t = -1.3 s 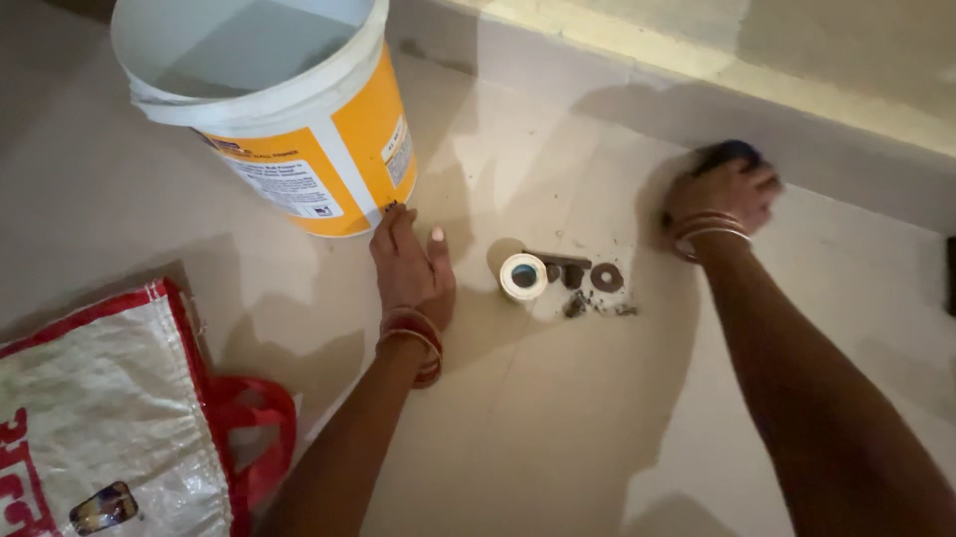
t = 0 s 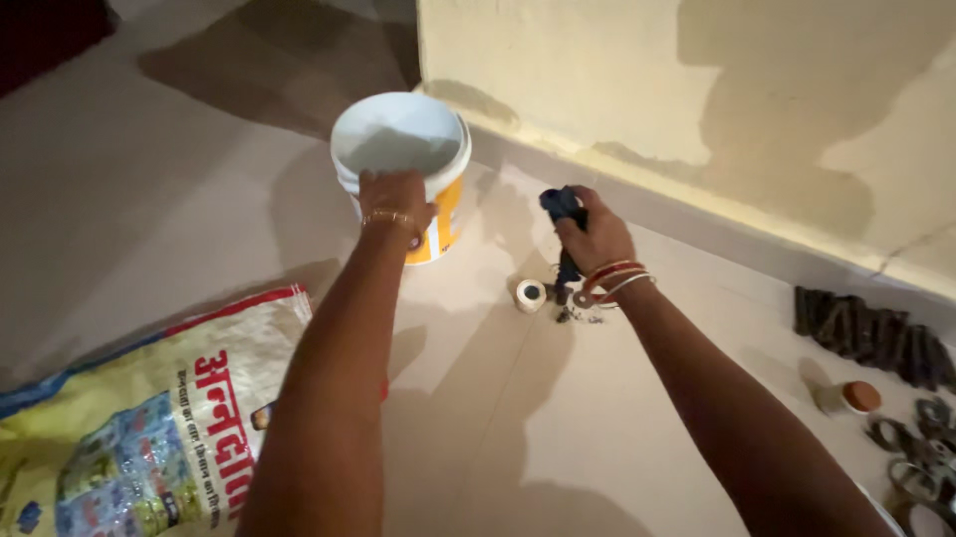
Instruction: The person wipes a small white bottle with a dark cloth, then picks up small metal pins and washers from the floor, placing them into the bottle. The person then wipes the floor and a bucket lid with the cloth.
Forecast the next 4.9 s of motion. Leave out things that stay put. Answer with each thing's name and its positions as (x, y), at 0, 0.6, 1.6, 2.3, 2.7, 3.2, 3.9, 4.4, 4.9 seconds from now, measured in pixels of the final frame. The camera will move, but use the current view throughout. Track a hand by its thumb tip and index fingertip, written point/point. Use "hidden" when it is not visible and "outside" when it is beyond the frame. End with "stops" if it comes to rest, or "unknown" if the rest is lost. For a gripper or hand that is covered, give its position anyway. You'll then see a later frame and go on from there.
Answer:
white and orange plastic bucket: (403, 172) (423, 154) (400, 120) (460, 235) (486, 258) (494, 308) (493, 314) (502, 311) (492, 314)
dark blue cloth: (565, 224) (566, 150) (567, 168) (498, 214) hidden hidden (451, 292) hidden hidden
left hand: (428, 192)/(419, 173) (315, 204)/(348, 198) (302, 152)/(330, 158) (470, 286)/(470, 215) (476, 211)/(476, 171) (489, 256)/(526, 227) (481, 256)/(520, 223) (481, 261)/(522, 229) (495, 276)/(535, 241)
right hand: (563, 219)/(572, 190) (575, 139)/(578, 124) (584, 152)/(572, 142) (489, 202)/(483, 184) (448, 274)/(441, 264) (496, 286)/(497, 280) (444, 276)/(443, 273) (413, 291)/(409, 294) (465, 295)/(474, 291)

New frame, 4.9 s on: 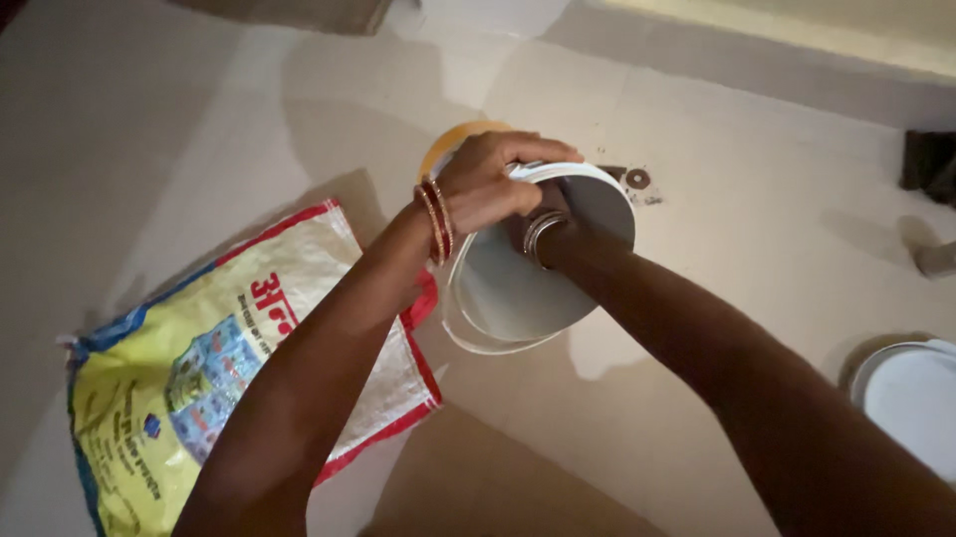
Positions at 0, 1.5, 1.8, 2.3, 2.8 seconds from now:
white and orange plastic bucket: (526, 239) (535, 73) (588, 150) (592, 227) (567, 242)
dark blue cloth: hidden (756, 87) (798, 70) (643, 117) (654, 156)
left hand: (525, 196)/(574, 151) (407, 70)/(422, 109) (475, 157)/(494, 180) (507, 204)/(505, 228) (613, 174)/(592, 125)
right hand: (501, 216)/(512, 211) (741, 98)/(755, 71) (766, 77)/(779, 60) (649, 149)/(643, 112) (655, 150)/(664, 135)

